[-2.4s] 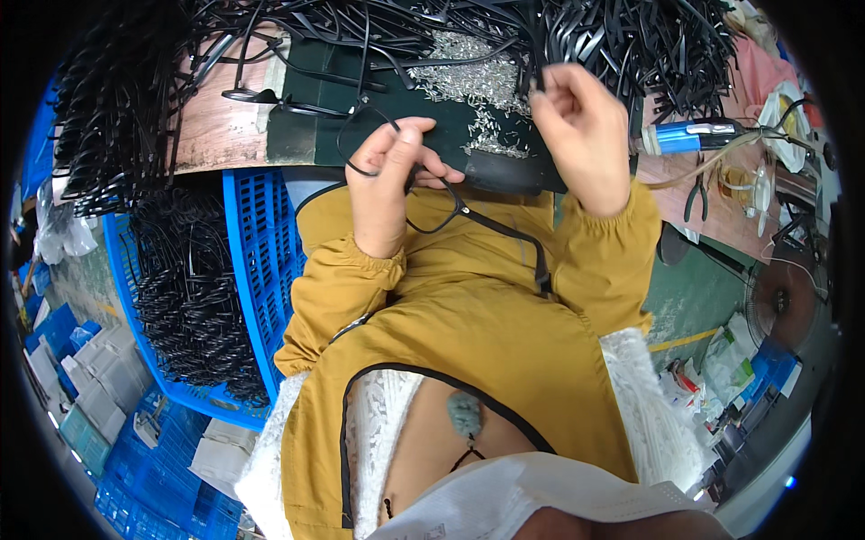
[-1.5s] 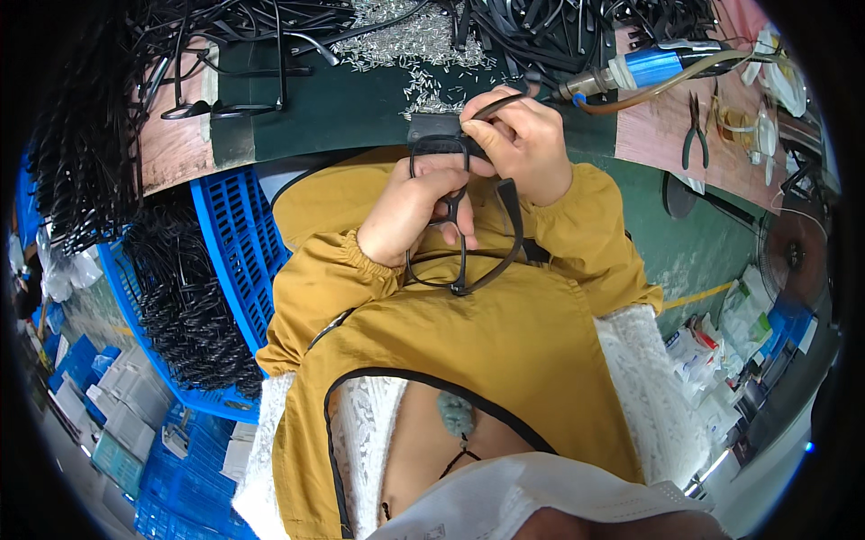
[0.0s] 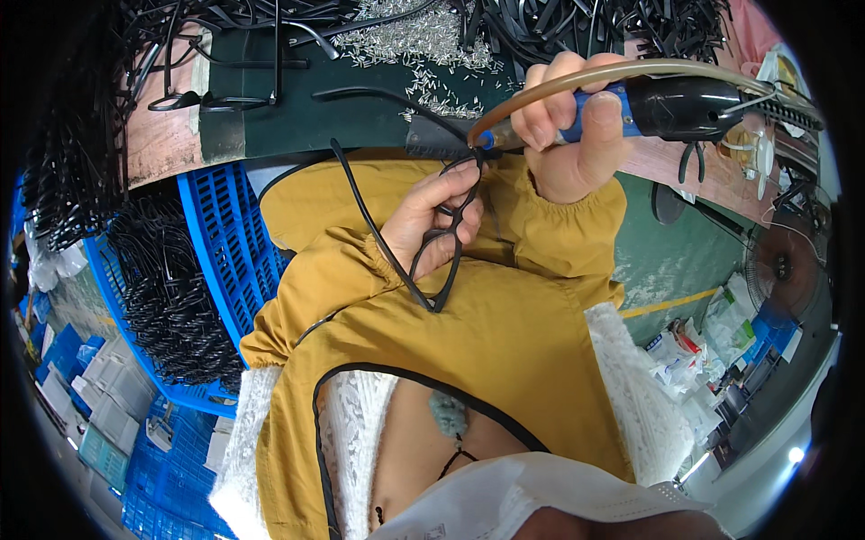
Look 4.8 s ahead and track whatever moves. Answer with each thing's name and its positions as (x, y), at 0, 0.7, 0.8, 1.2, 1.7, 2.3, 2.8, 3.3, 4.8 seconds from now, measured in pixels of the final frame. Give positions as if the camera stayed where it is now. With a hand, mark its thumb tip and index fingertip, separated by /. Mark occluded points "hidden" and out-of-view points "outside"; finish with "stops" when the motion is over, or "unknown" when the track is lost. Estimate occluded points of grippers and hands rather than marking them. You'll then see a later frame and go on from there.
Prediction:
blue and black electric screwdriver: (615, 111) (644, 81) (644, 81) (644, 81) (644, 81) (617, 106) (609, 124) (622, 47) (597, 77)
black eyeglass frame: (454, 223) (430, 219) (428, 218) (430, 217) (431, 221) (454, 222) (451, 226) (413, 192) (466, 225)
black temple arm: (399, 100) (459, 106) (471, 106) (501, 75) (446, 66) (393, 102) (383, 105) (340, 56) (532, 194)
left hand: (464, 166)/(484, 168) (447, 176)/(470, 166) (444, 178)/(466, 169) (447, 175)/(472, 173) (450, 166)/(472, 171) (459, 164)/(478, 170) (454, 166)/(481, 169) (388, 158)/(443, 122) (443, 213)/(482, 188)
right hand: (611, 105)/(585, 80) (505, 144)/(527, 115) (473, 145)/(481, 115) (465, 111)/(465, 103) (502, 138)/(496, 124) (645, 116)/(612, 52) (573, 114)/(573, 94) (662, 11)/(637, 6) (586, 38)/(566, 26)

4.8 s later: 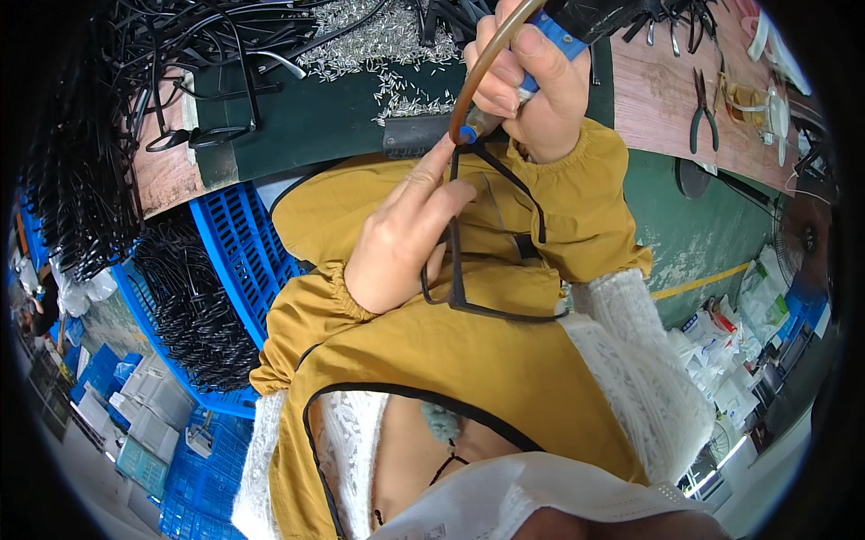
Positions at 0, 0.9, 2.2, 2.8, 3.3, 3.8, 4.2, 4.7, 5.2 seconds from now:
blue and black electric screwdriver: (554, 47) (593, 31) (541, 38) (632, 39) stops
black eyeglass frame: (451, 223) (428, 222) (423, 222) (249, 232) (159, 250) hidden hidden hidden hidden
left hand: (430, 213)/(462, 184) (424, 209)/(450, 185) (425, 197)/(446, 180) (247, 242)/(240, 207) (180, 240)/(158, 227) (178, 105)/(192, 112) unknown
right hand: (529, 7)/outside outside outside (425, 147)/(429, 142) (619, 74)/(628, 69) outside outside outside (764, 121)/(750, 97)

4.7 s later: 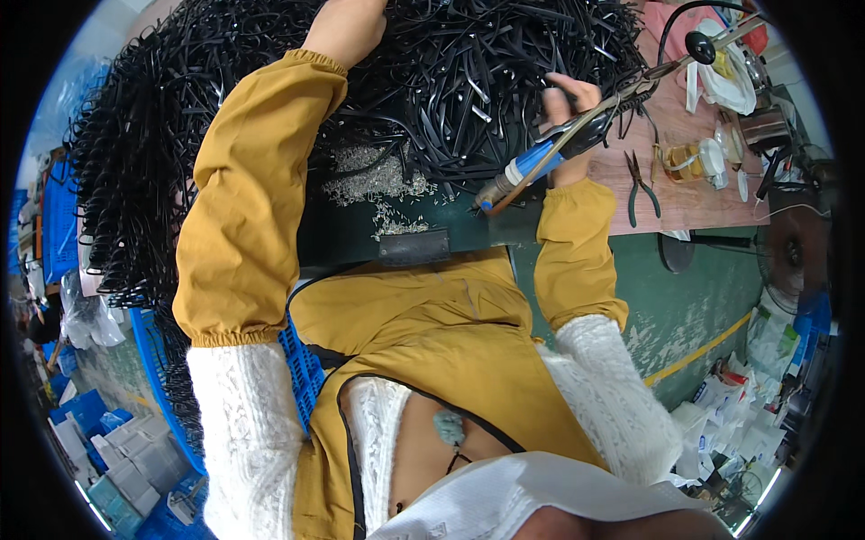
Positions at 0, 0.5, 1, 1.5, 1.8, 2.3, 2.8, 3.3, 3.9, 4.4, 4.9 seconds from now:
blue and black electric screwdriver: (538, 162) (538, 162) (538, 162) (538, 162) (538, 162) (538, 162) (538, 162) (538, 162) (538, 162) (525, 150) (497, 192)
black eyeglass frame: hidden (290, 98) (371, 278) (394, 287) (323, 264) (325, 257) (414, 297) (414, 297) (401, 285) (377, 277) (428, 303)
black temple arm: hidden (639, 159) (449, 205) (454, 212) (411, 257) (407, 284) (426, 360) (428, 370) (424, 386) (383, 396) (337, 336)
black temple arm: hidden hidden hidden hidden hidden (309, 139) (474, 211) (463, 206) (398, 202) (301, 233) (374, 224)
left hand: outside (272, 47)/(282, 16) (389, 280)/(356, 262) (424, 288)/(388, 271) (330, 254)/(320, 234) (320, 236)/(329, 229) (417, 272)/(443, 271) (415, 275)/(443, 267) (399, 248)/(420, 228) (370, 243)/(395, 224) (426, 263)/(445, 267)
right hand: (552, 90)/(553, 79) (675, 171)/(661, 156) (428, 219)/(424, 215) (417, 217)/(415, 214) (396, 237)/(369, 217) (297, 123)/(291, 118) (443, 217)/(445, 205) (432, 223)/(431, 213) (476, 232)/(470, 222) (558, 134)/(518, 112) (519, 186)/(488, 160)

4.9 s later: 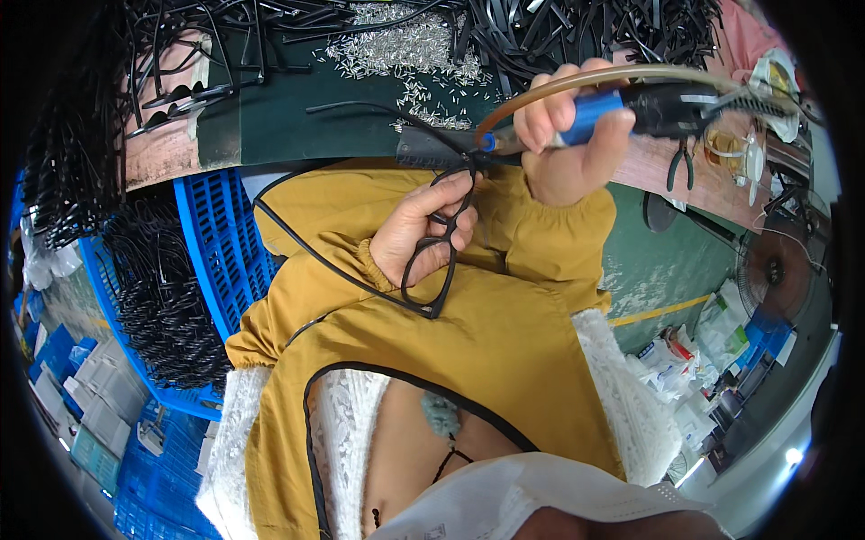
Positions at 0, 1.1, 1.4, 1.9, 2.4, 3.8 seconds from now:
blue and black electric screwdriver: (601, 115) (601, 72) (578, 92) (566, 84) (655, 98) (676, 83)
black eyeglass frame: (451, 227) (421, 221) (418, 227) (406, 221) (124, 167) hidden
black temple arm: (324, 262) (472, 321) (466, 331) (457, 323) hidden hidden
black temple arm: (392, 112) (523, 205) (514, 207) (512, 215) hidden hidden
left hand: (459, 175)/(478, 182) (443, 186)/(454, 176) (432, 206)/(450, 191) (430, 197)/(440, 184) (147, 160)/(119, 153) outside
right hand: (642, 121)/(600, 73) (648, 61)/(590, 35) (622, 82)/(557, 53) (598, 58)/(554, 74) (669, 74)/(649, 61) (582, 27)/(575, 6)

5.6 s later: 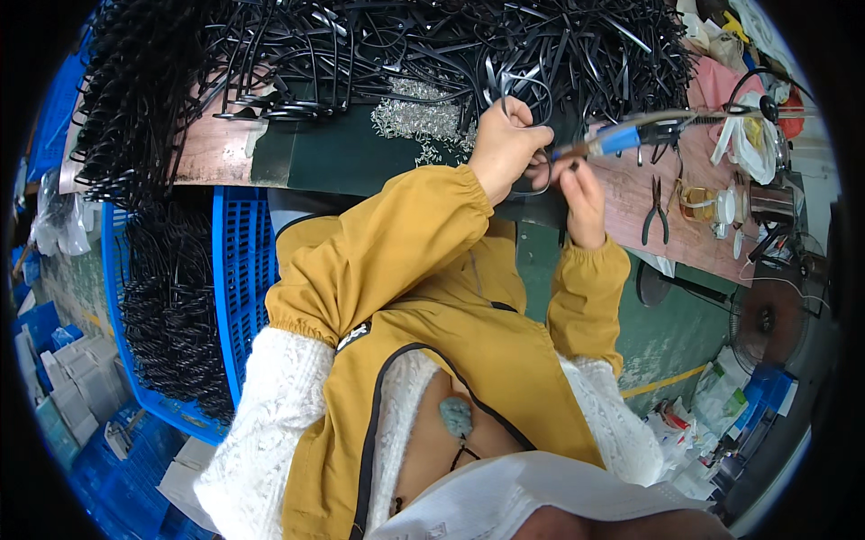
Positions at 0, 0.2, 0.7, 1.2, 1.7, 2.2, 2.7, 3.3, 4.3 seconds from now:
blue and black electric screwdriver: (618, 139) (618, 139) (618, 139) (618, 139) (618, 139) (618, 139) (618, 139) (618, 139) (564, 123)
black eyeglass frame: (527, 139) (475, 155) (416, 214) (406, 235) (371, 200) (368, 189) (431, 264) (433, 255) (432, 269)
black temple arm: (573, 166) (614, 197) (521, 183) (516, 169) (479, 211) (466, 244) (443, 253) (451, 244) (465, 282)
black temple arm: hidden hidden hidden hidden hidden (501, 111) (515, 172) (472, 149) (427, 141)
left hand: (554, 135)/(532, 123) (513, 158)/(480, 121) (436, 194)/(404, 149) (440, 253)/(402, 205) (388, 201)/(378, 170) (352, 154)/(387, 158) (440, 231)/(468, 233) (444, 223)/(473, 219) (445, 234)/(456, 254)
right hand: (561, 180)/(550, 184) (612, 180)/(591, 174) (483, 187)/(483, 183) (467, 178)/(472, 170) (468, 177)/(450, 165) (491, 85)/(476, 81) (472, 187)/(475, 178) (475, 187)/(475, 179) (610, 94)/(578, 78)

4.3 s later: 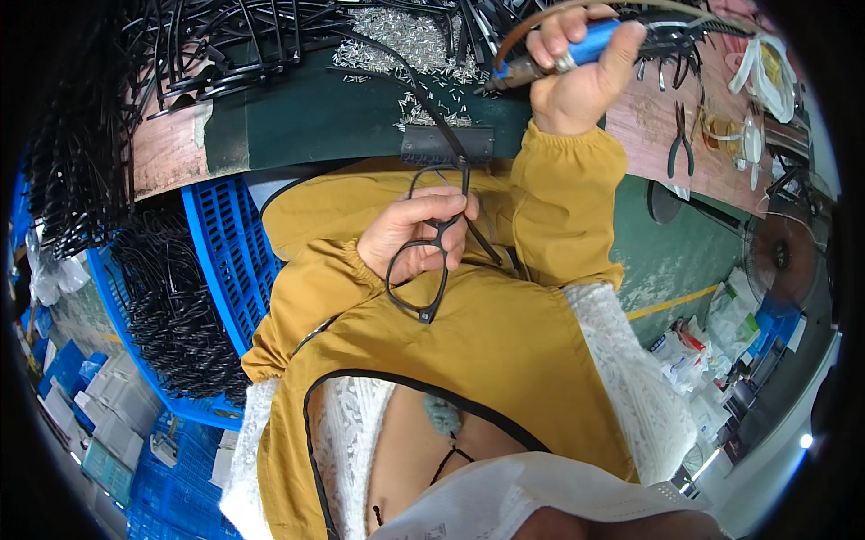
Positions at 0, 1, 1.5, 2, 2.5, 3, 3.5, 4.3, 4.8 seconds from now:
blue and black electric screwdriver: (592, 45) (587, 147) (608, 76) (610, 69) (610, 69) (610, 69) (610, 69) (565, 81) (562, 72)
black eyeglass frame: (442, 232) (439, 229) (434, 235) (393, 195) (380, 143) (415, 203) (404, 192) (446, 231) (445, 233)
black temple arm: (484, 243) (501, 242) (499, 236) (525, 202) (551, 164) (548, 137) (530, 185) (509, 183) (507, 180)
black temple arm: (412, 78) (391, 113) (383, 109) (355, 72) (423, 195) (478, 305) (468, 292) (502, 313) (502, 316)
left hand: (452, 189)/(469, 210) (445, 183)/(455, 211) (441, 179)/(456, 212) (389, 130)/(420, 155) (360, 114)/(367, 111) (450, 215)/(412, 190) (431, 198)/(423, 171) (440, 215)/(461, 193) (438, 218)/(457, 199)
right hand: (645, 12)/outside (544, 124)/(568, 105) (614, 44)/(597, 49) (551, 116)/(564, 90) (509, 157)/(503, 153) (496, 131)/(493, 123) (496, 158)/(489, 146) (571, 48)/(535, 32) (539, 37)/(527, 32)

